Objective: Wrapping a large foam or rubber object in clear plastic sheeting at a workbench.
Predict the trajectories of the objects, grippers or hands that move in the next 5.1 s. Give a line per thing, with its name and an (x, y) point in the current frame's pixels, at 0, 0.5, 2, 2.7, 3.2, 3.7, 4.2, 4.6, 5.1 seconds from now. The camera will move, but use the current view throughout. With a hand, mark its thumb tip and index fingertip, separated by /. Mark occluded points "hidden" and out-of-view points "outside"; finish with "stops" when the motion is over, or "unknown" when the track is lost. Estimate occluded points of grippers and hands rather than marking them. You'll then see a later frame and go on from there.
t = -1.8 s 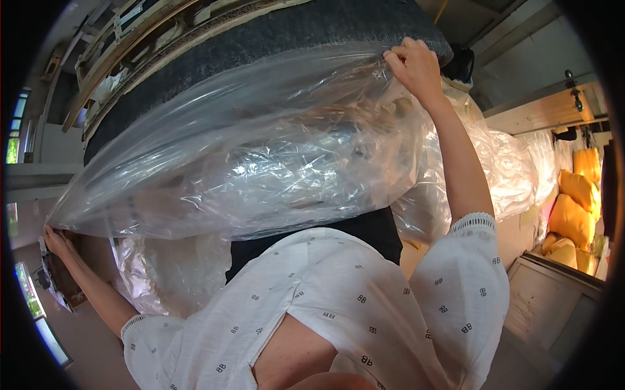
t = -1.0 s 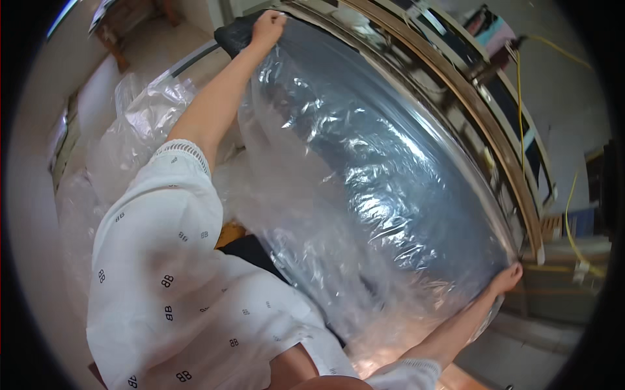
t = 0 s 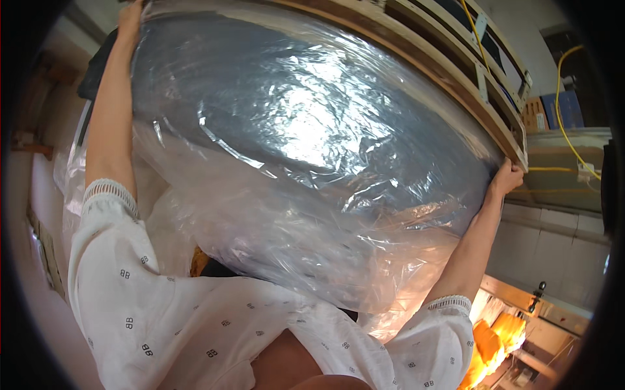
large clear plastic sheet: (303, 161) (309, 159) (399, 258) (355, 183) (293, 184) (289, 171) (261, 225) (303, 276) (327, 272)
left hand: (130, 4)/(136, 7) (138, 7)/(132, 12) (67, 85)/(67, 86) (84, 80)/(83, 83) (120, 45)/(119, 43) (123, 25)/(123, 29) (123, 26)/(123, 27) (123, 27)/(123, 26) (127, 31)/(126, 30)
right hand: (504, 152)/(507, 162) (501, 154)/(501, 162) (519, 265)/(518, 269) (489, 194)/(505, 186) (502, 197)/(495, 195) (311, 255)/(302, 258) (293, 276)/(292, 276) (459, 339)/(452, 345) (522, 328)/(524, 323)

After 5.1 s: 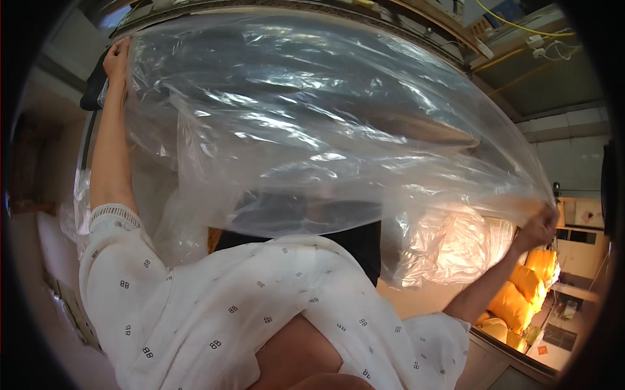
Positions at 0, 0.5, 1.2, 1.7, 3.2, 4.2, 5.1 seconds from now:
large clear plastic sheet: (312, 132) (326, 132) (316, 134) (316, 135) (302, 103) (341, 124) (385, 123)
left hand: (129, 38)/(127, 39) (117, 50)/(114, 53) (106, 65)/(102, 68) (52, 118)/(53, 114) (119, 29)/(114, 36) (368, 33)/(369, 7) (124, 94)/(124, 100)
right hand: (549, 206)/(549, 202) (466, 169)/(481, 151) (456, 110)/(462, 110) (449, 103)/(455, 107) (461, 65)/(472, 74) (456, 108)/(459, 114) (509, 109)/(524, 106)

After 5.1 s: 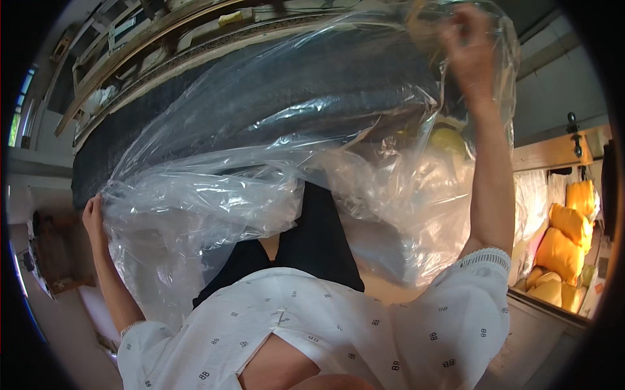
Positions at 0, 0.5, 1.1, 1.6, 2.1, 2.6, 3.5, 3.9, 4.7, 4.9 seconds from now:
large clear plastic sheet: (288, 136) (214, 181) (209, 180) (167, 199) (190, 195) (232, 173) (226, 159) (215, 179) (212, 154) (215, 147)
left hand: (97, 193)/(100, 196) (93, 184)/(95, 184) (93, 142)/(98, 146) (97, 138)/(99, 139) (96, 137)/(97, 137) (85, 168)/(84, 169) (65, 199)/(66, 197) (62, 262)/(63, 258) (76, 155)/(76, 155) (80, 136)/(80, 136)
right hand: (457, 33)/(476, 20) (408, 45)/(412, 32) (173, 148)/(168, 135) (104, 162)/(111, 164) (575, 186)/(571, 87) (431, 116)/(436, 113) (375, 50)/(379, 49) (343, 51)/(352, 51) (374, 12)/(379, 14) (384, 12)/(389, 14)

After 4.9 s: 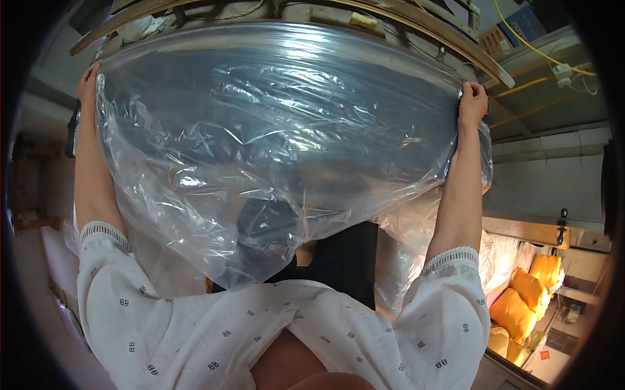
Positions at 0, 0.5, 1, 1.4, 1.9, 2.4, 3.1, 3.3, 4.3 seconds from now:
large clear plastic sheet: (273, 141) (271, 137) (291, 134) (264, 163) (310, 190) (366, 194) (320, 160) (314, 172) (281, 164)
left hand: (95, 65)/(94, 66) (97, 64)/(95, 71) (104, 63)/(104, 66) (23, 168)/(25, 162) (117, 109)/(117, 91) (420, 111)/(430, 107) (72, 115)/(67, 115) (61, 143)/(59, 143) (82, 100)/(81, 106)
right hand: (466, 82)/(467, 84) (470, 82)/(479, 91) (487, 89)/(485, 95) (433, 110)/(431, 107) (409, 137)/(406, 119) (419, 144)/(419, 117) (471, 151)/(479, 140) (477, 152)/(482, 143) (490, 130)/(487, 127)

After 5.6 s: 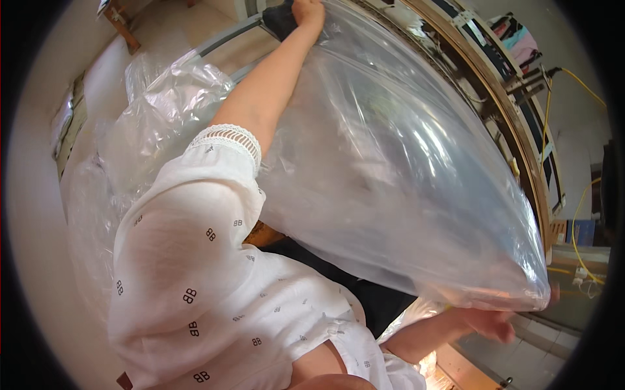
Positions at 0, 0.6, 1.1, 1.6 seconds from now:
large clear plastic sheet: (391, 171) (445, 217) (458, 273) (421, 233)
left hand: outside outside (358, 14)/(355, 13) outside
right hand: (434, 296)/(447, 281) (505, 326)/(515, 324) unknown

